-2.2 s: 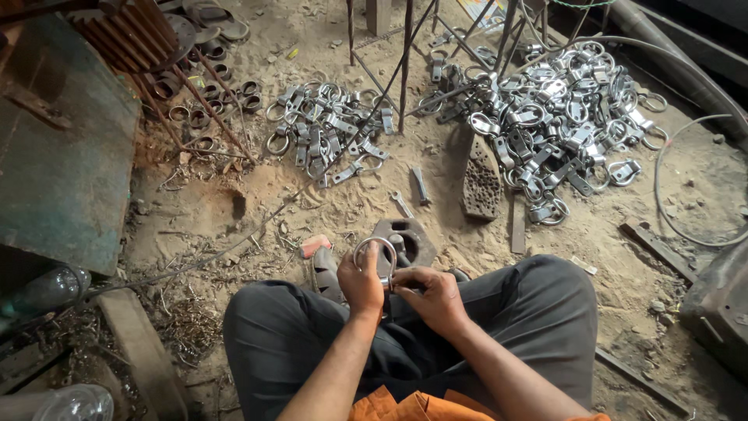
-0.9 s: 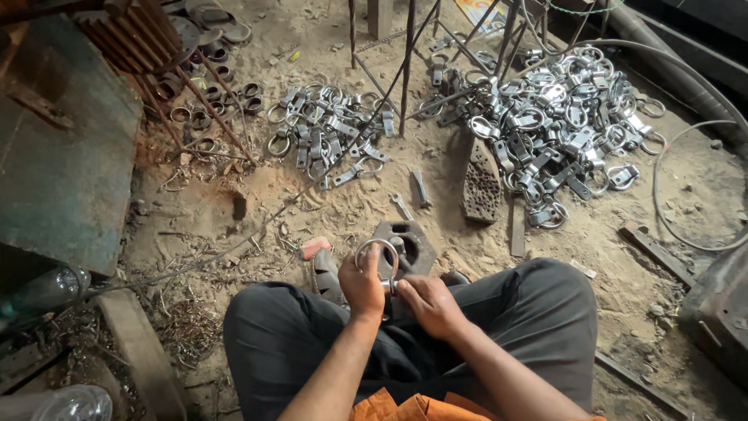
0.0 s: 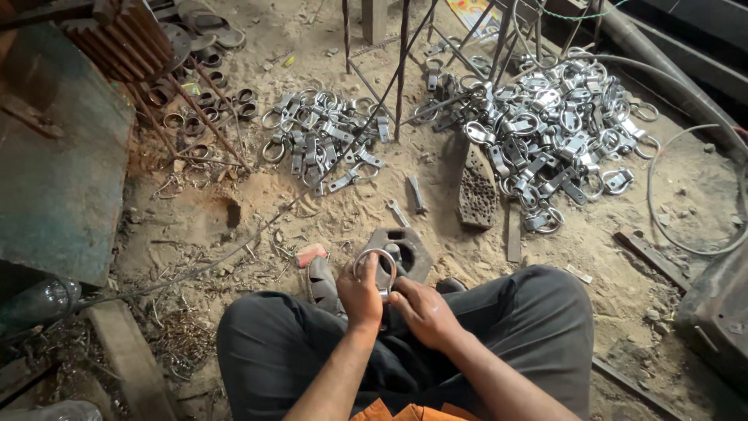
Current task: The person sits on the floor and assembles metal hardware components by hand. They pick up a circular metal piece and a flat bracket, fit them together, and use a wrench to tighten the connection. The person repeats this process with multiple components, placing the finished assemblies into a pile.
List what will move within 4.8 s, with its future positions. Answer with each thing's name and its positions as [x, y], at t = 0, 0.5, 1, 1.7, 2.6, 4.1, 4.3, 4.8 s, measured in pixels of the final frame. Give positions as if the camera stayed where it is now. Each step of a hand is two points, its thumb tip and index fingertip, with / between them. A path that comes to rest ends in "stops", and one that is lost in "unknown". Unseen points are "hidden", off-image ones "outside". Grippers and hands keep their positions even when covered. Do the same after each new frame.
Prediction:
small silver wrench: [399, 213] [399, 213] [399, 213] [398, 214] [423, 149] [412, 297] [412, 296] [400, 295]
left hand: [370, 256]/[375, 256] [371, 255]/[374, 256] [367, 250]/[373, 251] [359, 260]/[364, 269] [358, 247]/[365, 246] [384, 249]/[381, 276] [380, 250]/[378, 276] [336, 245]/[346, 269]
right hand: [393, 295]/[398, 298] [395, 292]/[402, 293] [391, 278]/[388, 292] [401, 211]/[400, 211] [423, 140]/[426, 133] [422, 297]/[413, 288] [424, 295]/[422, 289] [395, 313]/[406, 302]

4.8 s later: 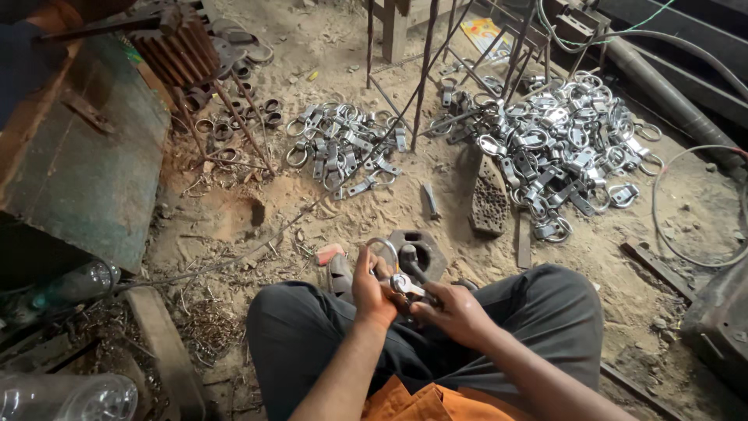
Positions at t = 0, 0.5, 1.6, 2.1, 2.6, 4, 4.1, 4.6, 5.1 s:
metal ring and bracket assembly: [387, 268] [390, 269] [391, 273] [396, 281] [403, 289] [387, 275] [389, 275] [393, 279] [400, 288]
small silver wrench: [418, 292] [412, 297] [431, 285] [432, 288] [433, 290] [422, 290] [416, 296] [433, 298] [434, 290]
left hand: [360, 243]/[369, 265] [357, 248]/[374, 270] [358, 241]/[390, 231] [369, 244]/[390, 247] [384, 247]/[406, 251] [362, 245]/[374, 245] [369, 247]/[379, 247] [370, 243]/[384, 243] [384, 248]/[400, 251]
right hand: [415, 308]/[424, 299] [411, 297]/[422, 321] [434, 287]/[442, 305] [430, 295]/[441, 287] [436, 302]/[444, 287] [420, 292]/[437, 306] [418, 297]/[427, 327] [434, 302]/[446, 306] [434, 300]/[445, 289]

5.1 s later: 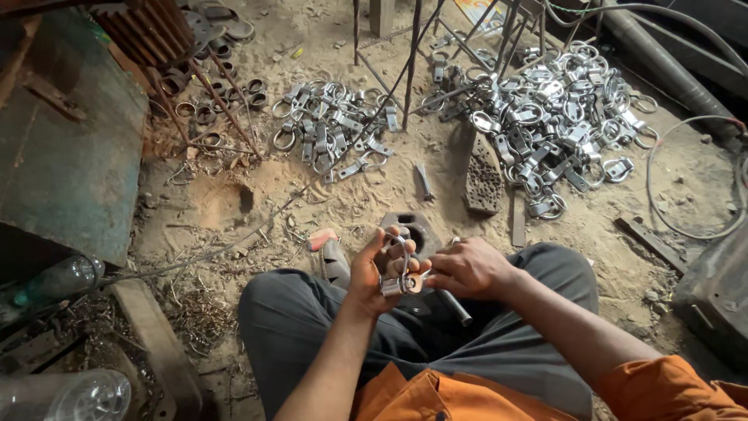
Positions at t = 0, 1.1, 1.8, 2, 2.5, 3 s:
metal ring and bracket assembly: [394, 271] [388, 261] [393, 271] [395, 270] [379, 259] [379, 255]
small silver wrench: [429, 272] [428, 274] [426, 274] [427, 273] [408, 282] [416, 273]
left hand: [376, 231]/[392, 234] [365, 227]/[379, 225] [381, 232]/[395, 234] [384, 233]/[396, 233] [371, 228]/[378, 230] [363, 225]/[373, 222]
right hand: [428, 283]/[440, 271] [428, 280]/[444, 283] [425, 282]/[422, 271] [424, 281]/[425, 270] [407, 281]/[418, 315] [421, 274]/[433, 296]

